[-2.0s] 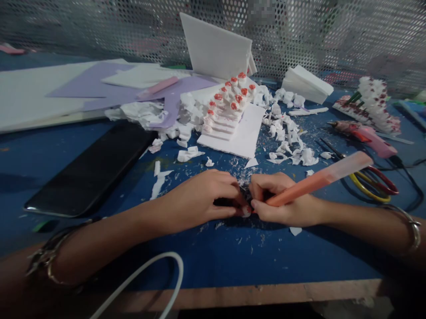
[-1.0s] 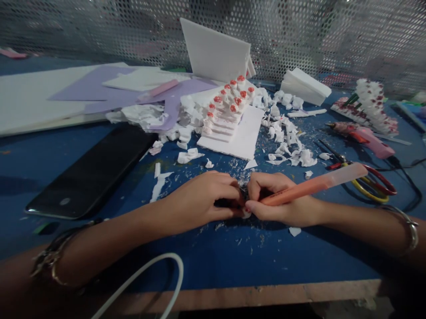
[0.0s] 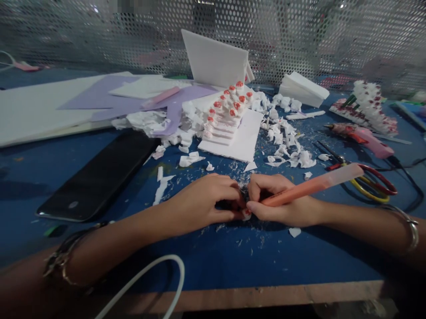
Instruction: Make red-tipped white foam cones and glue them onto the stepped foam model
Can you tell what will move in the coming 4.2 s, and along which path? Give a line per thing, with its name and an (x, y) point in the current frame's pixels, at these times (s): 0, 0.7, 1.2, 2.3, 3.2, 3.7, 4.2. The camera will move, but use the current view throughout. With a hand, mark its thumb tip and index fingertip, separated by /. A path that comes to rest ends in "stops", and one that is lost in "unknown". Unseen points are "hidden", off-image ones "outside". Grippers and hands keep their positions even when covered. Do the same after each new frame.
orange marker pen: (306, 189) (309, 179) (379, 174) (303, 184) (302, 187) (306, 184) (307, 182)
small red-tipped white foam cone: (246, 214) (246, 213) (248, 211) (252, 214) (252, 213) (257, 211) (259, 211)
left hand: (241, 215)/(240, 215) (245, 218)/(241, 215) (248, 218)/(250, 213) (252, 220)/(248, 213) (253, 220)/(244, 216) (257, 214)/(253, 210) (253, 210)/(253, 215)
right hand: (248, 209)/(263, 207) (255, 196)/(269, 196) (297, 179)/(303, 176) (258, 202)/(272, 201) (259, 208)/(271, 205) (262, 198)/(277, 199) (265, 196)/(281, 198)

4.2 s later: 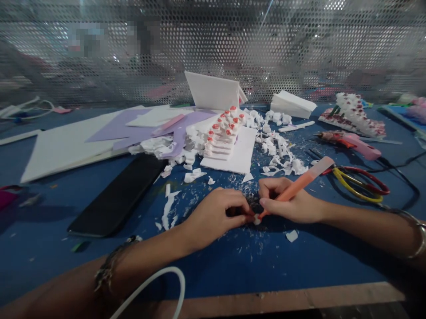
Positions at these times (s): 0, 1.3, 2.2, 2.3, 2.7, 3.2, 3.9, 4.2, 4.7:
orange marker pen: (296, 188) (300, 187) (299, 189) (302, 187) (302, 186) (300, 187) (295, 185) (287, 193) (287, 193)
left hand: (251, 218)/(252, 223) (252, 220)/(250, 224) (251, 222)/(247, 225) (252, 221)/(249, 226) (252, 221)/(247, 224) (251, 221)/(246, 224) (263, 239)/(265, 211) (263, 223)/(264, 219) (257, 217)/(262, 209)
right hand: (260, 203)/(274, 204) (261, 205)/(275, 205) (260, 209)/(275, 209) (261, 205)/(275, 207) (262, 204)/(276, 206) (263, 207)/(275, 208) (292, 166)/(286, 166) (306, 174)/(295, 171) (361, 147)/(370, 150)

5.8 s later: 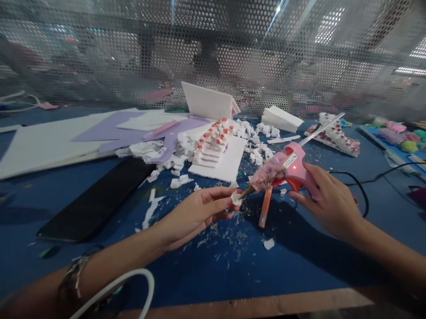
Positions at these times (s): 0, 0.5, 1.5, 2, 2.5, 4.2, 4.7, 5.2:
small red-tipped white foam cone: (236, 198) (236, 200) (233, 194) (213, 169) (200, 165) (189, 164) (189, 165) hidden
pink hot glue gun: (283, 168) (283, 170) (299, 158) (326, 149) (323, 158) stops
left hand: (237, 199)/(241, 193) (236, 200)/(236, 197) (232, 195)/(230, 190) (213, 171)/(210, 167) (200, 165)/(199, 161) (191, 168)/(192, 164) (192, 168)/(192, 166) (193, 167)/(193, 169)
right hand: (290, 194)/(298, 167) (292, 191)/(297, 169) (302, 180)/(314, 157) (328, 161)/(341, 165) (323, 163)/(335, 167) (322, 168)/(338, 171) (322, 169)/(337, 171) unknown

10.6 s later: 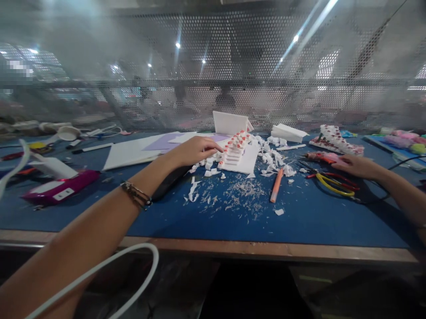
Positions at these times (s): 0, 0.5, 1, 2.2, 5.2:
left hand: (216, 150)/(223, 152) (220, 153)/(219, 156) (218, 165)/(223, 166) (216, 158)/(223, 161) (225, 170)/(226, 173)

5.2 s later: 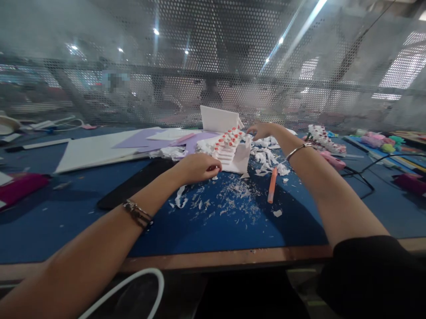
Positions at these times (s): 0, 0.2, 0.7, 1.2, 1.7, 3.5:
right hand: (251, 142)/(248, 138) (246, 141)/(246, 139) (249, 137)/(249, 134) (256, 147)/(257, 145) (263, 140)/(262, 136) (276, 134)/(274, 136)

